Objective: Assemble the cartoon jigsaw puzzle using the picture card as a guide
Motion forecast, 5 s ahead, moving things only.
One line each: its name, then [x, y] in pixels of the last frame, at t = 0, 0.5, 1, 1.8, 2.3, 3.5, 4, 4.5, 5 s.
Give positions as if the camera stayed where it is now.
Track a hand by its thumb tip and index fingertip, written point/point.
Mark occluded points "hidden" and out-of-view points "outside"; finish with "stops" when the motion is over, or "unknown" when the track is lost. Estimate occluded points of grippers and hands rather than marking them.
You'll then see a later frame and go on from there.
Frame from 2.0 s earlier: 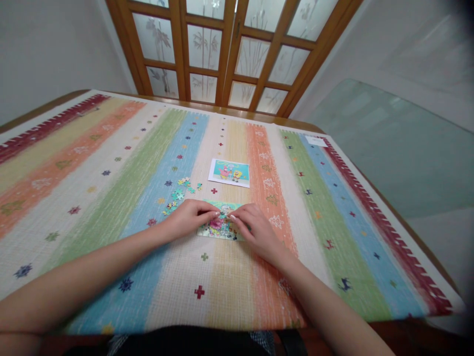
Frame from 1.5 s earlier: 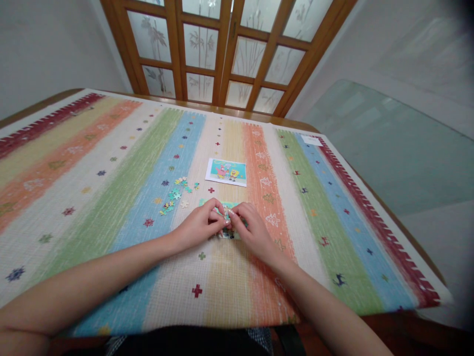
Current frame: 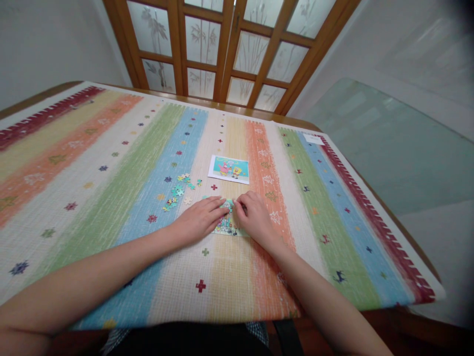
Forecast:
pink and teal puzzle piece: hidden hidden hidden [173, 200] [173, 200] [223, 210] [222, 213] [219, 218] [218, 218]
left hand: [222, 219]/[229, 212] [221, 221]/[228, 214] [220, 219]/[228, 213] [173, 200]/[170, 198] [175, 202]/[170, 200] [214, 209]/[209, 210] [208, 215]/[203, 217] [206, 217]/[202, 221] [206, 206]/[201, 209]
right hand: [235, 202]/[236, 210] [235, 215]/[229, 213] [235, 215]/[231, 214] [236, 215]/[232, 213] [239, 214]/[234, 211] [231, 215]/[224, 212] [229, 219]/[221, 214] [226, 223]/[219, 220] [225, 223]/[218, 222]

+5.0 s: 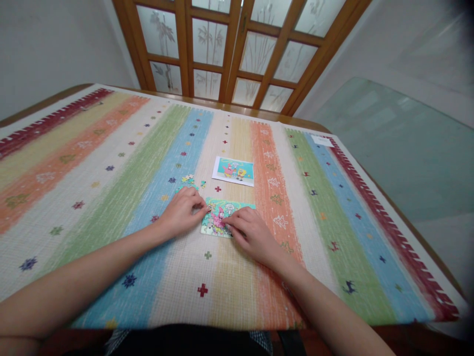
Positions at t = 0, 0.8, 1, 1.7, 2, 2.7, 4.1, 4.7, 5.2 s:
yellow and teal puzzle piece: hidden hidden [183, 178] [184, 180] [184, 180] [195, 184] [229, 224] [242, 212] [241, 210]
left hand: [209, 208]/[204, 211] [193, 190]/[190, 190] [181, 180]/[184, 178] [186, 182]/[184, 178] [186, 183]/[184, 180] [194, 180]/[195, 185] [232, 232]/[228, 219] [219, 219]/[223, 218] [211, 208]/[216, 207]
right hand: [229, 227]/[221, 224] [229, 226]/[222, 225] [230, 226]/[222, 224] [231, 226]/[223, 225] [231, 227]/[223, 225] [241, 216]/[234, 213] [231, 222]/[232, 228] [246, 212]/[247, 215] [246, 210]/[246, 214]

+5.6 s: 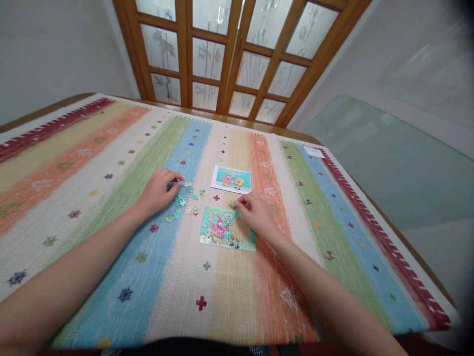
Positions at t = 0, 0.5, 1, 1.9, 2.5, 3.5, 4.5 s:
yellow and teal puzzle piece: [233, 205] [216, 199] stops
cream and brown puzzle piece: [195, 211] [195, 211] [195, 211] [195, 211] [196, 211] [231, 228] [233, 231]
left hand: [180, 183]/[183, 182] [184, 187]/[186, 186] [188, 188]/[190, 187] [178, 204]/[183, 200] [180, 205]/[184, 200] [182, 201]/[182, 201] [179, 197]/[181, 197]
right hand: [237, 203]/[238, 207] [221, 198]/[223, 204] [226, 196]/[226, 200] [207, 204]/[204, 203] [196, 213]/[197, 207] [235, 228]/[234, 230] [236, 229]/[233, 232]

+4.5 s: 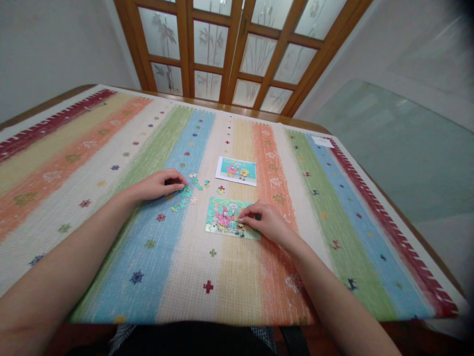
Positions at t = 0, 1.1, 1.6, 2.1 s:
cream and brown puzzle piece: [238, 221] [203, 199] stops
left hand: [184, 187]/[186, 187] [178, 200]/[175, 197] [185, 196]/[182, 190] [182, 198]/[180, 194]
right hand: [241, 219]/[239, 221] [203, 197]/[204, 199] [221, 188]/[216, 187] [218, 184]/[212, 182]

